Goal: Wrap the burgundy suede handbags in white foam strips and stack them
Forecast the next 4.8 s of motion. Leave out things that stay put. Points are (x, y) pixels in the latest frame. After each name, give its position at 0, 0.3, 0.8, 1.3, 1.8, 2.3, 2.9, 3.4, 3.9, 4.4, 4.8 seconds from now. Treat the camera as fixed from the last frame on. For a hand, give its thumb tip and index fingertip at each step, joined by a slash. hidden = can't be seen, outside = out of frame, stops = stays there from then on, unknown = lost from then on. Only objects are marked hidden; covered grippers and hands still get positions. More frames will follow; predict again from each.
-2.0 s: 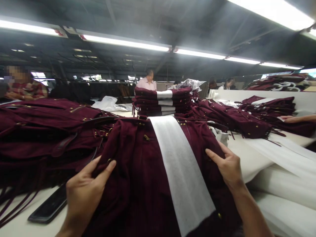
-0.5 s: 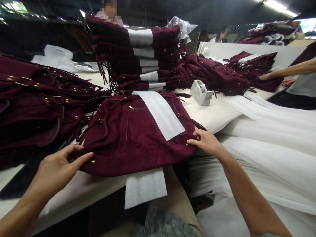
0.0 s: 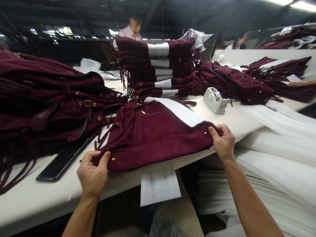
burgundy suede handbag: (157, 135) (160, 132) (157, 130) (158, 124) (153, 123) (155, 122) (156, 127) (156, 131) (152, 128) (155, 131) (158, 134)
white foam strip: (179, 111) (179, 106) (178, 106) (171, 105) (170, 105) (175, 109) (175, 108) (174, 110) (171, 108) (172, 111) (174, 112)
left hand: (110, 150)/(103, 154) (124, 152)/(119, 139) (140, 163)/(140, 148) (140, 147)/(134, 139) (136, 152)/(137, 142) (137, 148)/(137, 139) (144, 150)/(141, 144) (144, 161)/(142, 151) (136, 158)/(130, 151) (125, 152)/(120, 152) (129, 168)/(127, 155)
right hand: (210, 127)/(214, 132) (213, 121)/(214, 126) (209, 120)/(212, 125) (179, 143)/(177, 126) (173, 137)/(174, 128) (168, 141)/(175, 132) (171, 142)/(178, 131) (173, 144)/(172, 136) (173, 133)/(172, 133) (174, 144)/(173, 138) (169, 140)/(172, 141)

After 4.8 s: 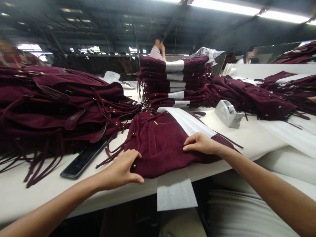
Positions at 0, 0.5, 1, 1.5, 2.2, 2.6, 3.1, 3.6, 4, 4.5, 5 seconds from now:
burgundy suede handbag: (172, 144) (172, 137) (170, 131) (169, 132) (165, 163) (171, 145) (170, 147) (171, 143) (167, 141) (169, 143) (173, 142)
white foam strip: (189, 122) (189, 121) (188, 118) (189, 118) (188, 128) (187, 127) (185, 128) (184, 127) (181, 129) (180, 128) (184, 128)
left hand: (143, 174)/(141, 161) (147, 157)/(141, 151) (144, 143)/(140, 137) (153, 146)/(147, 142) (148, 168)/(147, 168) (143, 148)/(146, 149) (133, 163)/(128, 150) (124, 146)/(127, 143) (127, 156)/(121, 147) (130, 155)/(126, 150) (134, 153)/(141, 143)
right hand: (183, 150)/(184, 151) (188, 152)/(186, 144) (177, 138)/(180, 135) (175, 139)/(178, 133) (195, 181)/(189, 163) (179, 161)/(179, 154) (177, 162)/(178, 157) (173, 155)/(171, 149) (178, 154)/(168, 149) (180, 154)/(165, 152) (176, 156)/(165, 154)

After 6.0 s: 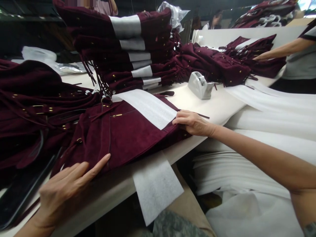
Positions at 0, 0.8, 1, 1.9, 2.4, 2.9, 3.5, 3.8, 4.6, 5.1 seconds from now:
burgundy suede handbag: (128, 135) (131, 126) (134, 128) (129, 124) (124, 131) (131, 131) (134, 129) (135, 130) (137, 129) (139, 129)
right hand: (179, 123)/(173, 126) (189, 127)/(183, 128) (190, 128)/(184, 130) (166, 133)/(182, 134) (164, 118)/(167, 102) (166, 126)/(162, 118) (167, 126)/(163, 119) stops

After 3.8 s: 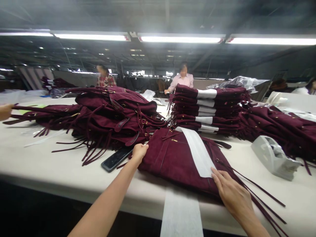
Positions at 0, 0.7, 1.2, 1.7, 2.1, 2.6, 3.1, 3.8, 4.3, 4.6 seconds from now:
burgundy suede handbag: (185, 162) (188, 163) (185, 162) (181, 158) (182, 159) (176, 158) (172, 157) (177, 157) (179, 159) (181, 159)
left hand: (149, 146)/(148, 148) (144, 154)/(146, 151) (162, 139)/(159, 137) (160, 132)/(159, 132) (158, 132)/(157, 133) (149, 140)/(151, 136) (142, 161)/(150, 157) (144, 162)/(147, 148) (136, 169)/(145, 171) unknown

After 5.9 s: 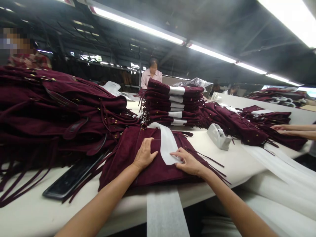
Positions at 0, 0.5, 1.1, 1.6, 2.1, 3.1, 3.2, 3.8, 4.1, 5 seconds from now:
burgundy suede handbag: (156, 157) (161, 161) stops
white foam strip: (168, 144) (162, 154) (164, 157) (170, 157) (170, 165) (165, 158) (164, 157) (162, 158) (166, 158) (170, 160)
left hand: (156, 151)/(154, 139) (159, 160)/(164, 155) (158, 157)/(162, 152) (159, 161)/(164, 161) unknown
right hand: (176, 164)/(169, 155) (176, 178)/(166, 173) (179, 224)/(167, 220) (203, 210)/(191, 211) (185, 152)/(183, 158) (168, 143)/(169, 148) (167, 143)/(168, 147) (169, 144)/(169, 146) (174, 147)/(174, 150) (178, 157)/(180, 161)

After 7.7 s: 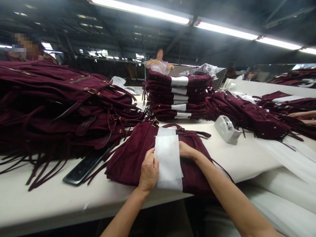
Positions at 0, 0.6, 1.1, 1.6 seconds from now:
left hand: (154, 156)/(158, 154) (153, 156)/(154, 162) (153, 156)/(153, 161) (155, 152)/(155, 156)
right hand: (169, 155)/(167, 154) (173, 151)/(174, 161) (168, 150)/(173, 159) (173, 148)/(175, 151)

